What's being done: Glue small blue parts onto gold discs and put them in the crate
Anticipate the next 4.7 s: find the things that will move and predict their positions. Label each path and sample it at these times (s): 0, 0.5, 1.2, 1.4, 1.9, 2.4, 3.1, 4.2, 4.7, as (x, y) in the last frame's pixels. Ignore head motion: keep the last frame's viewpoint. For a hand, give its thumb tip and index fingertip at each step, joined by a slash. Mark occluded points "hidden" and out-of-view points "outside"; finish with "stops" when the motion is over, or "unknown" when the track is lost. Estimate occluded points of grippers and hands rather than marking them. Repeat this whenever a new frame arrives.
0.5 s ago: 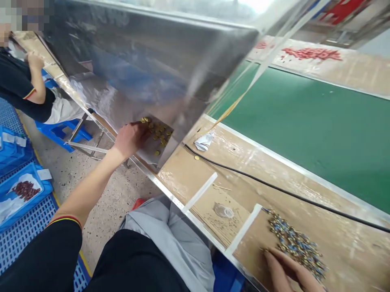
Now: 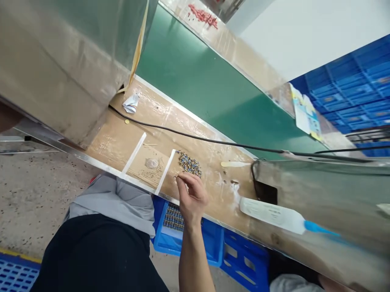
small gold disc: hidden (54, 163) (94, 177) (95, 178) (96, 178) (96, 179) (103, 182) (135, 185) (135, 187)
small blue and gold part: hidden (158, 163) (156, 163) (155, 164) (159, 165) (158, 165) (159, 165) (142, 186) (141, 187)
right hand: (179, 178)/(177, 175) (162, 166)/(158, 164) (161, 167)/(157, 163) (160, 168)/(156, 164) (163, 168)/(160, 164) (161, 167)/(159, 165) (163, 167)/(160, 165) (148, 188)/(146, 187) (147, 188)/(144, 188)

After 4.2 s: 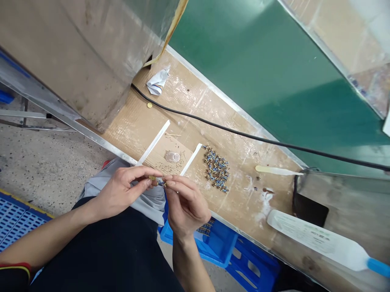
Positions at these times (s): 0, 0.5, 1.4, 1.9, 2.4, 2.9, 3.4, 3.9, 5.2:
small gold disc: (152, 178) (152, 180) (150, 182) (151, 183) (152, 183) (153, 188) (156, 193) (155, 196) (161, 196)
small blue and gold part: (161, 182) (160, 183) (155, 182) (155, 183) (156, 185) (158, 189) (162, 194) (160, 197) (161, 205)
left hand: (152, 181)/(164, 177) (153, 183)/(166, 177) (154, 187)/(167, 178) (153, 188)/(168, 184) (151, 188)/(164, 171) (151, 191)/(165, 181) (153, 197)/(163, 198) (152, 199)/(161, 200) (154, 195)/(160, 199)
right hand: (167, 184)/(167, 184) (166, 184)/(164, 184) (160, 185)/(157, 184) (161, 185)/(157, 185) (161, 188)/(157, 186) (161, 193)/(161, 193) (164, 201)/(164, 202) (160, 210)/(156, 210) (166, 198)/(167, 199)

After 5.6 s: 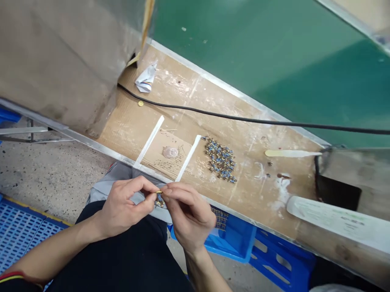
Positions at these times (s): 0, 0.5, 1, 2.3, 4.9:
left hand: (152, 193)/(157, 197) (166, 196)/(162, 193) (172, 209)/(168, 204) (170, 204)/(166, 202) unknown
right hand: (165, 192)/(163, 194) (157, 199)/(157, 194) (188, 215)/(186, 211) (192, 225)/(190, 228) (202, 165)/(197, 162)

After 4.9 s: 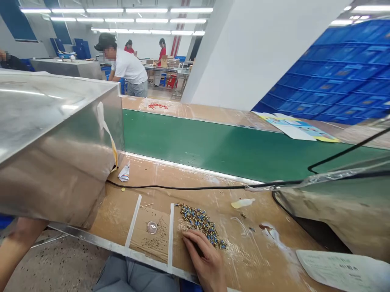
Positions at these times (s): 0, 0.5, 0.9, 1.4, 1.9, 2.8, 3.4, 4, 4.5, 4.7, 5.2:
small gold disc: hidden hidden hidden (136, 245) (137, 246) (137, 245) (136, 246) (136, 246) (136, 245) (137, 246) (142, 255)
small blue and gold part: hidden hidden hidden (162, 235) (158, 230) (156, 229) (159, 228) (159, 230) (160, 230) (161, 229) (150, 254)
right hand: (187, 239)/(183, 237) (187, 239)/(182, 237) (187, 242)/(180, 238) (168, 236)/(163, 235) (163, 231)/(159, 231) (163, 234)/(154, 231) (165, 229)/(159, 227) (165, 230)/(160, 230) (166, 231)/(161, 229) (166, 230)/(160, 229) (157, 256)/(152, 254)

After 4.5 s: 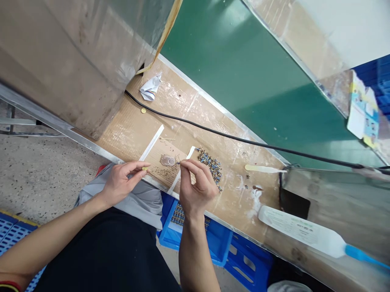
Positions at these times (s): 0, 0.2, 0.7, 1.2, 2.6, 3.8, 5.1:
small gold disc: (145, 168) (145, 168) (153, 179) (155, 184) (156, 192) (163, 190) hidden
small blue and gold part: (178, 163) (178, 163) (165, 181) (160, 185) (160, 193) (164, 195) hidden
left hand: (146, 172)/(151, 166) (146, 172)/(150, 166) (155, 183)/(161, 174) (156, 187)/(167, 177) (153, 191)/(165, 189) (162, 192)/(169, 176) (169, 209)/(163, 191)
right hand: (185, 165)/(180, 163) (184, 165)/(179, 162) (171, 184)/(170, 183) (166, 186)/(164, 186) (158, 202)/(159, 203) (168, 195)/(172, 192) (163, 214)/(168, 213)

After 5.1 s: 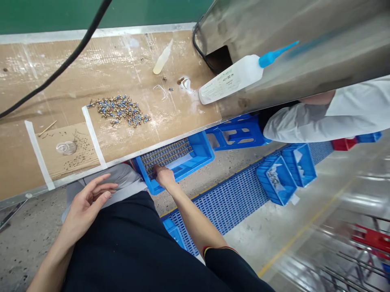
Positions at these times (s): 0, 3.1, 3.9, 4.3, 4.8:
right hand: (151, 177)/(155, 172) (72, 152)/(67, 152) (74, 155)/(59, 160) stops

